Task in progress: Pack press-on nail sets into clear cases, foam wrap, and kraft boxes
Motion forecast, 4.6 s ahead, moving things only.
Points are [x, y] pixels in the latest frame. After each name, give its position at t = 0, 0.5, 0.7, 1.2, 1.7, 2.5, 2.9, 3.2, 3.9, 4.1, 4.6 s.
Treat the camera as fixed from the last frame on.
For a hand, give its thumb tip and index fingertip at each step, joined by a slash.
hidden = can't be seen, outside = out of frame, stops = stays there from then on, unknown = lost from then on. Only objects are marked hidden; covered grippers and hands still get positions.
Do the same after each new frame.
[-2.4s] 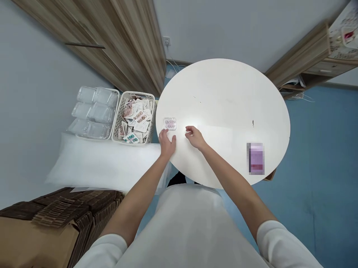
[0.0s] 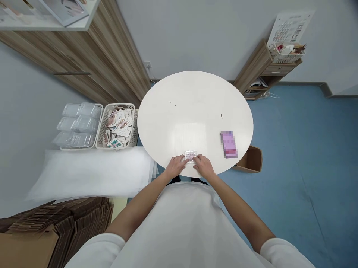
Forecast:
clear case with pink nails: [191, 156] [190, 153] [190, 153] [191, 151] [192, 156] [190, 147] hidden hidden hidden hidden hidden
left hand: [183, 167]/[190, 160] [187, 166]/[189, 156] [189, 167]/[190, 157] [185, 159]/[190, 155] [189, 161]/[192, 157] [182, 145]/[182, 141] [187, 152]/[193, 144] [190, 153]/[192, 146] [191, 156]/[192, 147] [191, 156]/[192, 147] [190, 152]/[191, 149]
right hand: [195, 166]/[193, 159] [197, 160]/[192, 158] [198, 160]/[194, 160] [197, 157]/[194, 159] [199, 159]/[195, 158] [197, 141]/[194, 142] [200, 144]/[202, 136] [209, 158]/[215, 152] [200, 148]/[202, 145] [200, 147]/[200, 146] [193, 152]/[191, 145]

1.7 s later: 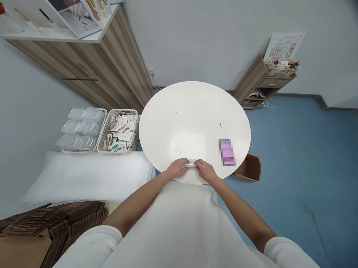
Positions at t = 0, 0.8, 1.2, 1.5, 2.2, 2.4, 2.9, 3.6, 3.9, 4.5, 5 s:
clear case with pink nails: [191, 162] [189, 153] hidden hidden hidden hidden hidden hidden hidden hidden hidden
left hand: [187, 168]/[191, 163] [182, 151]/[181, 147] [187, 158]/[192, 151] [190, 159]/[192, 152] [190, 163]/[191, 154] [190, 163]/[191, 154] [189, 159]/[190, 156] [195, 161]/[196, 152] [193, 160]/[195, 152] [177, 160]/[170, 156] [182, 153]/[179, 152]
right hand: [198, 166]/[194, 165] [196, 148]/[193, 149] [200, 151]/[201, 144] [207, 165]/[214, 159] [199, 155]/[201, 153] [199, 154]/[199, 153] [192, 159]/[190, 152] [200, 152]/[202, 152] [195, 152]/[195, 152] [194, 156]/[190, 153] [195, 156]/[194, 151]

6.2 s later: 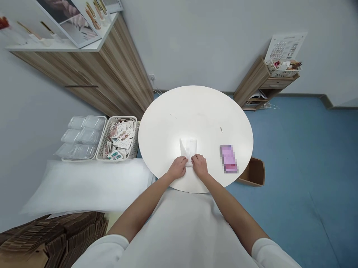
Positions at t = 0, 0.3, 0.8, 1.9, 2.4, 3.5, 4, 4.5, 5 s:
white foam sheet: [189, 153] [190, 153] [188, 158] [189, 158] [189, 157] [165, 143] [150, 134] stops
left hand: [184, 168]/[189, 162] [187, 167]/[190, 161] [184, 169]/[190, 165] [186, 159]/[185, 157] [185, 158]/[183, 158] [162, 152]/[158, 145] [147, 144]/[144, 137] [145, 147]/[143, 140] [153, 173]/[155, 170]
right hand: [195, 162]/[192, 160] [193, 169]/[191, 162] [194, 172]/[191, 167] [194, 157]/[193, 156] [195, 157]/[196, 157] [168, 151]/[169, 144] [155, 142]/[154, 135] [158, 144]/[159, 139] [177, 167]/[178, 165]

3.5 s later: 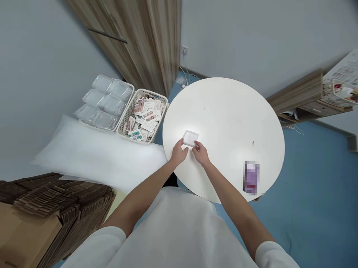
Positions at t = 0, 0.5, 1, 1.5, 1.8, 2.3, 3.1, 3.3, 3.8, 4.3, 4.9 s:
white foam sheet: [191, 138] [177, 123] stops
kraft cardboard box blank: [25, 240] [25, 240] [25, 240] [25, 240] [25, 240] [25, 240] [25, 240] [25, 240] [25, 240] [3, 248] [7, 242]
left hand: [187, 148]/[183, 138] [173, 134]/[170, 124] [171, 136]/[169, 127] [173, 168]/[174, 164] [177, 185]/[177, 182] [160, 204]/[159, 198] outside outside outside outside [73, 263]/[44, 256]
right hand: [194, 150]/[195, 141] [182, 134]/[182, 125] [186, 139]/[187, 132] [201, 171]/[200, 167] [206, 180]/[204, 177] [182, 191]/[181, 187] [42, 253]/[27, 248] [47, 242]/[42, 230] [48, 223]/[40, 214] [16, 234]/[17, 218] [24, 223]/[20, 216]

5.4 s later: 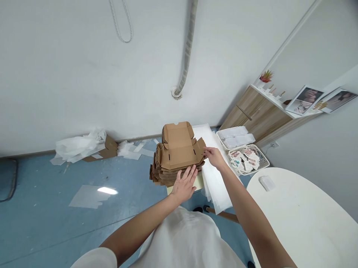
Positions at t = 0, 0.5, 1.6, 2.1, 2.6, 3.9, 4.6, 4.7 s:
kraft cardboard box blank: [181, 150] [183, 147] [233, 172] [302, 241] outside [298, 264] [298, 258] [299, 259]
left hand: [196, 187]/[199, 170] [192, 176]/[187, 164] [214, 172]/[215, 164] [272, 213]/[267, 195] [301, 247]/[294, 228] [275, 243]/[261, 222] [277, 243]/[266, 228] [279, 243]/[267, 229]
right hand: [205, 152]/[202, 148] [207, 145]/[206, 142] [275, 207]/[276, 202] outside outside outside outside outside

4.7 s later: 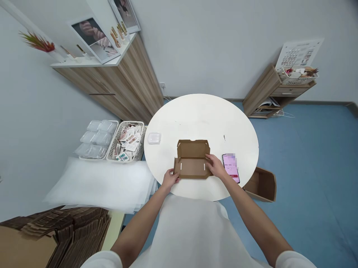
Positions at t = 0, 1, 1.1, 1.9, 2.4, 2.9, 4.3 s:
kraft cardboard box blank: [192, 163] [188, 165] stops
left hand: [180, 173]/[175, 170] [172, 167]/[172, 172] [172, 168]/[172, 171] [173, 172]/[173, 173] [171, 172]/[172, 175] [171, 171]/[172, 173] [170, 176]/[168, 167]
right hand: [209, 164]/[205, 154] [201, 167]/[200, 158] [201, 167]/[200, 160] [204, 160]/[209, 153] [191, 172]/[199, 159] [190, 188]/[191, 165] [191, 184]/[192, 163]

